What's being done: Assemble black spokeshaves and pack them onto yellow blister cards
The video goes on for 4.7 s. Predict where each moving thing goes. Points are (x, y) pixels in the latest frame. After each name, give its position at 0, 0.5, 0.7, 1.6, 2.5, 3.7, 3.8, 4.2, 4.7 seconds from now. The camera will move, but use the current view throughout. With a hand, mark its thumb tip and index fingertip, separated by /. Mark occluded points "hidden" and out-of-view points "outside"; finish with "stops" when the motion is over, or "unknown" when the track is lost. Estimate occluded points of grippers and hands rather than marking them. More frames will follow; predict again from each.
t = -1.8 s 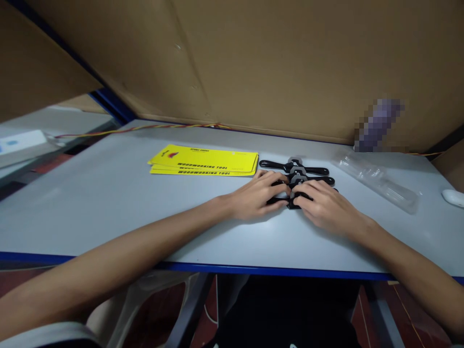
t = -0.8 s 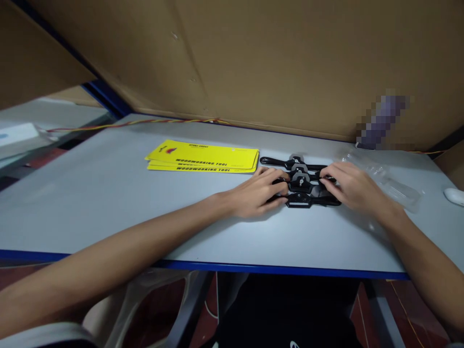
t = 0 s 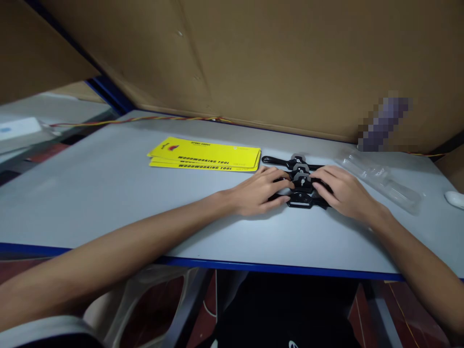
left hand: (287, 198)/(293, 191) (289, 202)/(296, 192) (290, 208)/(297, 191) (286, 187)/(291, 184) stops
right hand: (315, 183)/(309, 182) (302, 183)/(305, 185) (313, 186)/(304, 189) (300, 177)/(307, 190) (310, 182)/(301, 185) (308, 179)/(302, 178) (306, 177)/(302, 179) (304, 184)/(300, 185) (307, 184)/(302, 183)

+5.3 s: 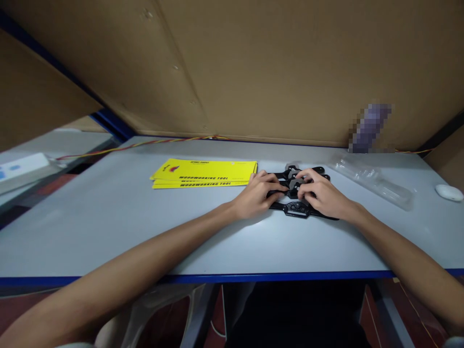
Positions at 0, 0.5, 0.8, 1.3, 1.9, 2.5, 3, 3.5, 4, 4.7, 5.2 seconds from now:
black cap iron: (296, 187) (316, 197) (318, 201) (320, 200) (317, 206) stops
steel spokeshave blade: (294, 184) (308, 182) (321, 191) (314, 198) (314, 198) hidden hidden hidden hidden hidden hidden
left hand: (282, 193)/(288, 192) (282, 193)/(289, 191) (282, 193)/(289, 189) (284, 192)/(289, 189) (284, 194)/(289, 189) (287, 206)/(291, 189) (289, 210)/(293, 188) (286, 207)/(292, 191) stops
right hand: (304, 191)/(299, 200) (309, 178)/(300, 178) (322, 176)/(319, 185) (316, 202)/(310, 198) (314, 186)/(316, 188) (303, 180)/(300, 184) (302, 179)/(303, 181) (298, 181)/(299, 180) (298, 182)/(295, 183) (298, 182)/(294, 175) (298, 182)/(293, 176)

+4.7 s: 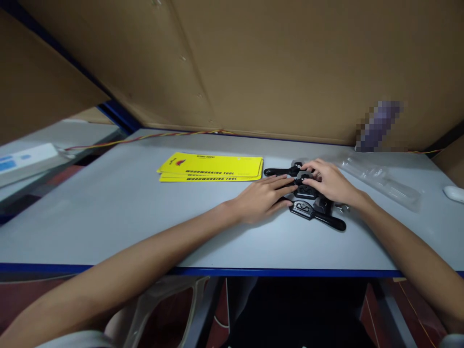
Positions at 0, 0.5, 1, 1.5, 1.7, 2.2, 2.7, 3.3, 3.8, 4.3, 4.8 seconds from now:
steel spokeshave blade: (304, 175) (305, 176) (305, 176) (305, 176) (306, 176) (321, 173) (332, 183) hidden hidden hidden hidden
left hand: (291, 203)/(296, 189) (291, 202)/(296, 188) (291, 202)/(297, 189) (291, 203)/(297, 190) (291, 202)/(297, 189) (291, 203)/(297, 189) (287, 188)/(290, 173) stops
right hand: (304, 179)/(299, 172) (303, 180)/(299, 174) (303, 181)/(298, 172) (301, 175)/(299, 176) (303, 180)/(300, 176) (315, 174)/(312, 176) (320, 161)/(331, 180) (303, 167)/(299, 166) (304, 169)/(298, 172) (308, 165)/(301, 165) (300, 164)/(305, 167)

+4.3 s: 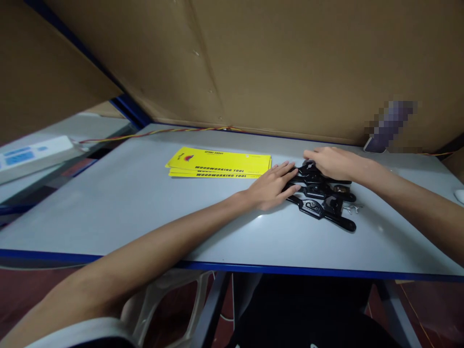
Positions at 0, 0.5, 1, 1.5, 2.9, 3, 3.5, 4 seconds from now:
steel spokeshave blade: hidden hidden (309, 168) (310, 168) (311, 167) (311, 167) (312, 165) (325, 169)
right hand: (316, 165)/(309, 165) (308, 163)/(313, 166) (305, 164)/(310, 163) (303, 165)/(307, 164) (307, 171)/(306, 167) (309, 169)/(307, 167) (308, 163)/(306, 166) (326, 159)/(327, 162)

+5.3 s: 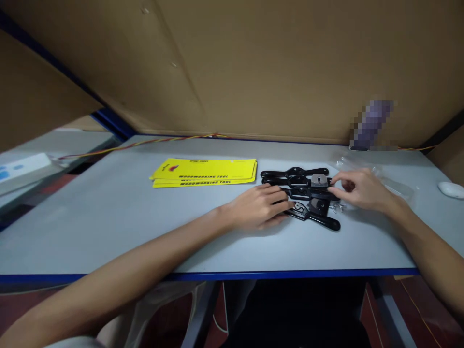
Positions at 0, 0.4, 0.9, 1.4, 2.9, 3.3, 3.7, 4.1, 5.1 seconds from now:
black cap iron: (318, 206) (319, 208) (318, 202) (315, 195) (319, 205) (319, 205) (300, 208) stops
steel spokeshave blade: hidden hidden (313, 204) (305, 203) (299, 209) (296, 203) (296, 203) (292, 203) (292, 202)
small silver thumb screw: (337, 207) hidden hidden hidden (337, 208) (324, 185) (299, 209) stops
left hand: (287, 216)/(293, 207) (289, 218)/(295, 211) (291, 200)/(289, 205) (277, 197)/(270, 208) (290, 223)/(298, 202) (291, 218)/(298, 198) (292, 213)/(297, 199) (292, 209)/(296, 201) (291, 217)/(298, 197)
right hand: (328, 190)/(331, 190) (333, 213)/(309, 207) (320, 210)/(321, 202) (306, 204)/(304, 195) (338, 206)/(345, 204) (328, 187)/(328, 192) (306, 211)/(307, 216) (306, 209)/(306, 214) (300, 210)/(303, 210)

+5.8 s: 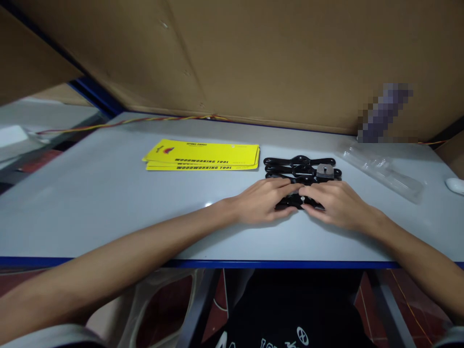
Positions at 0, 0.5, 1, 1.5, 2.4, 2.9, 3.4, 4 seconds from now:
left hand: (295, 207)/(301, 189) (294, 207)/(294, 198) (295, 207)/(295, 198) (294, 206)/(294, 197) (294, 207)/(295, 198) (295, 208)/(294, 198) (294, 207)/(291, 199) (294, 206)/(290, 199)
right hand: (305, 202)/(301, 198) (308, 210)/(305, 212) (313, 201)/(305, 201) (310, 206)/(310, 211) (319, 202)/(315, 204) (313, 199)/(313, 204) (307, 202)/(302, 198) (309, 203)/(303, 203)

